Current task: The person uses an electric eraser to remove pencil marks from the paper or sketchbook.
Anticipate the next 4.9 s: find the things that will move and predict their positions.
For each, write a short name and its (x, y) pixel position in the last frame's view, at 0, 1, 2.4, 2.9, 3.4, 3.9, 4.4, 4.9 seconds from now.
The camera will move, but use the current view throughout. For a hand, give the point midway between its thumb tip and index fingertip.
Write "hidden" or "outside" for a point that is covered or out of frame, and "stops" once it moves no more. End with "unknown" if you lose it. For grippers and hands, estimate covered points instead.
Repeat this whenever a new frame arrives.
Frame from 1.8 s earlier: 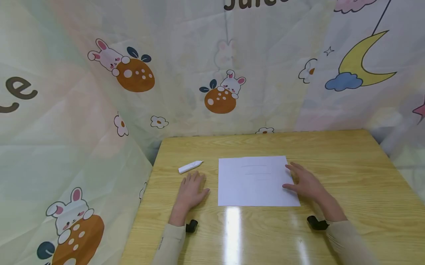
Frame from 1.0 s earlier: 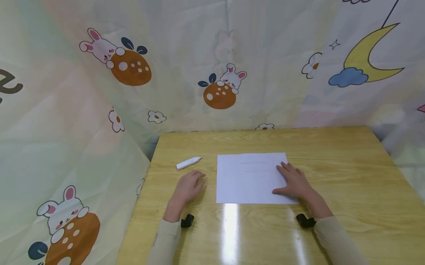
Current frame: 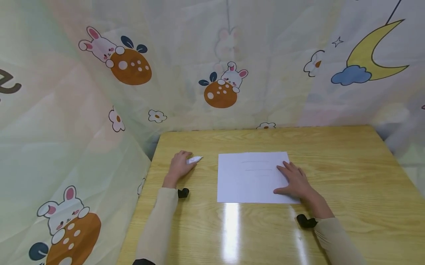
white electric eraser: (191, 160) (194, 159) (225, 160) (229, 161) stops
left hand: (195, 159) (198, 159) (229, 160) (234, 162) stops

